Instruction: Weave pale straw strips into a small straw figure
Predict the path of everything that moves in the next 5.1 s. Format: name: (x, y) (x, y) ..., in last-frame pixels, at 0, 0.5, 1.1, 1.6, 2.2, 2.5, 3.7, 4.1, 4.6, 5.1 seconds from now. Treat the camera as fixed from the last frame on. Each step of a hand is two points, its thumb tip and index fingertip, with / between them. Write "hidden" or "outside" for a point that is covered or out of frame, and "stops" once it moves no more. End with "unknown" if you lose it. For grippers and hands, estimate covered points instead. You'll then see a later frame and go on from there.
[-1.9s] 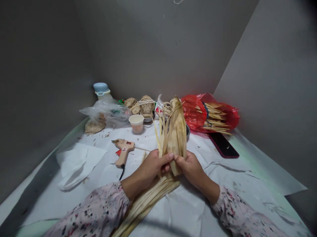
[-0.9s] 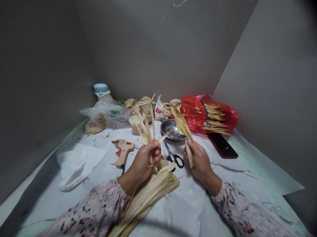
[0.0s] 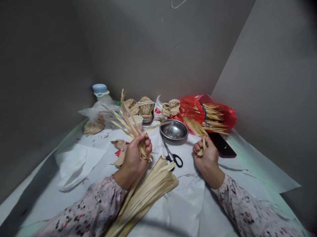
wide pale corn husk leaf: (199, 130) (189, 133) (180, 138) (179, 138) (177, 137) (178, 137) (190, 131) (198, 130) (201, 129) (195, 129)
bunch of thin husk strips: (134, 130) (152, 135) (161, 138) (160, 139) (161, 138) (161, 139) (151, 135) (143, 132) (138, 130) (147, 135)
left hand: (147, 136)/(147, 138) (163, 147)/(163, 149) (172, 154)/(166, 161) (172, 153)/(164, 161) (171, 154)/(164, 163) (171, 153)/(165, 161) (164, 145)/(161, 151) (157, 140)/(154, 146) (152, 138)/(151, 142) (159, 141)/(155, 149)
right hand: (206, 136)/(206, 144) (182, 145)/(183, 145) (170, 156)/(169, 152) (170, 156)/(168, 157) (169, 157)/(166, 157) (169, 156)/(167, 157) (195, 137)/(197, 143) (205, 137)/(205, 141) (206, 136)/(207, 140) (191, 140)/(190, 141)

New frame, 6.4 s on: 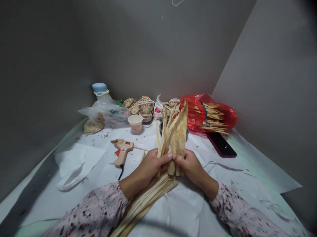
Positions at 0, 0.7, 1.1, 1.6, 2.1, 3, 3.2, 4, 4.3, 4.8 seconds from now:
wide pale corn husk leaf: (179, 137) (177, 140) (179, 146) (182, 143) (188, 136) (182, 145) (180, 146) (178, 143) stops
bunch of thin husk strips: (162, 140) (160, 142) (161, 141) (158, 140) (153, 137) (157, 140) (162, 142) stops
left hand: (174, 156)/(168, 162) (172, 153)/(169, 159) (171, 152)/(169, 160) (168, 149)/(169, 155) (164, 145)/(166, 150) (170, 150)/(169, 153) (174, 155)/(172, 156) (174, 155)/(172, 156) (174, 155)/(173, 156) (174, 156)/(166, 165)
right hand: (171, 156)/(169, 157) (175, 151)/(171, 154) (175, 152)/(171, 156) (180, 144)/(180, 156) (190, 139)/(192, 149) (180, 149)/(179, 145) (176, 150)/(174, 146) (171, 158)/(168, 158) (172, 158)/(168, 159) (170, 160)/(167, 162)

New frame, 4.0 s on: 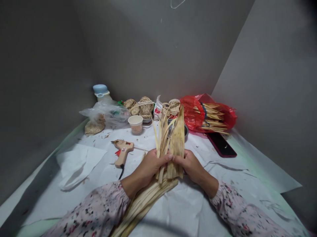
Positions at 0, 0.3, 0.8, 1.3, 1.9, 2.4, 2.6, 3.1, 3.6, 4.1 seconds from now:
wide pale corn husk leaf: (177, 144) (176, 143) (175, 143) (179, 151) (189, 146) (200, 141) (203, 139) (206, 139) (206, 139) (209, 135)
bunch of thin husk strips: (162, 142) (162, 142) (162, 143) (162, 144) (160, 141) (151, 138) (148, 137) (143, 134) stops
left hand: (174, 155)/(172, 156) (174, 155)/(172, 156) (174, 156)/(166, 165) (174, 157)/(171, 160) (170, 158)/(172, 159) (163, 152)/(163, 154) (159, 149)/(161, 148) (157, 145)/(158, 143) (155, 142)/(156, 140) (153, 139)/(155, 137)
right hand: (171, 158)/(168, 158) (172, 158)/(168, 159) (170, 160)/(167, 162) (173, 155)/(167, 156) (184, 145)/(188, 152) unknown

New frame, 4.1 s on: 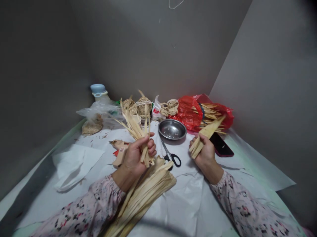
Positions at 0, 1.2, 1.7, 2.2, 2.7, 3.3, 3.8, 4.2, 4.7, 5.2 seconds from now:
wide pale corn husk leaf: (206, 134) (171, 144) (172, 143) (171, 145) (172, 143) (176, 143) (182, 145) (194, 140) (200, 136) (203, 134)
bunch of thin husk strips: (139, 132) (157, 141) (157, 141) (159, 141) (156, 141) (156, 142) (152, 140) (148, 139) (142, 136) (139, 135)
left hand: (150, 138)/(152, 136) (170, 152)/(165, 161) (168, 152)/(164, 163) (170, 155)/(164, 163) (170, 154)/(167, 161) (169, 154)/(170, 158) (163, 148)/(161, 155) (160, 146)/(155, 152) (154, 142)/(152, 146) (150, 137)/(149, 142)
right hand: (199, 135)/(199, 139) (170, 153)/(163, 157) (168, 155)/(164, 157) (167, 159)/(163, 160) (171, 156)/(166, 157) (175, 149)/(175, 156) (183, 142)/(183, 147) (193, 139)/(197, 143) (200, 137)/(202, 140) (202, 136)/(203, 139)

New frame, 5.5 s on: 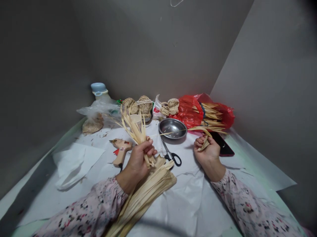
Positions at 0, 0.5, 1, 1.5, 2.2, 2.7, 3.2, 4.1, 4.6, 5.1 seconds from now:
wide pale corn husk leaf: (205, 134) (189, 135) (174, 140) (173, 141) (172, 142) (176, 143) (175, 147) (200, 138) (204, 135) (186, 139)
bunch of thin husk strips: (139, 134) (146, 135) (158, 139) (157, 140) (157, 140) (157, 140) (157, 142) (148, 136) (141, 133) (149, 136)
left hand: (154, 141)/(150, 143) (160, 142)/(153, 149) (173, 153)/(168, 158) (172, 154)/(164, 163) (170, 152)/(167, 157) (169, 150)/(168, 156) (170, 151)/(168, 157) (161, 146)/(159, 150) (155, 142)/(155, 144) (163, 145)/(159, 151)
right hand: (207, 136)/(208, 138) (187, 139)/(186, 142) (171, 151)/(168, 150) (169, 154)/(167, 154) (171, 153)/(166, 152) (175, 149)/(171, 152) (173, 149)/(170, 152) (200, 134)/(201, 137) (204, 135)/(205, 138) (184, 138)/(181, 143)

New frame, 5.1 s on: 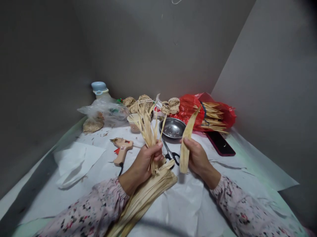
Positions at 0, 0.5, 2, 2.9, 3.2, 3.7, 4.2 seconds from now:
wide pale corn husk leaf: (187, 138) (177, 144) (174, 141) (177, 144) (180, 140) (195, 141) (208, 132)
bunch of thin husk strips: (150, 136) (160, 139) (158, 139) (159, 142) (157, 140) (149, 131) (138, 123)
left hand: (165, 144)/(160, 150) (175, 155)/(174, 156) (170, 150)/(169, 156) (172, 155)/(173, 155) (168, 150)/(169, 153) (161, 142)/(160, 143) (152, 134)/(151, 133)
right hand: (185, 138)/(183, 142) (174, 148)/(170, 150) (171, 153)/(169, 154) (178, 145)/(173, 152) (181, 142)/(180, 150) (195, 133)/(194, 139) (208, 129)/(206, 135)

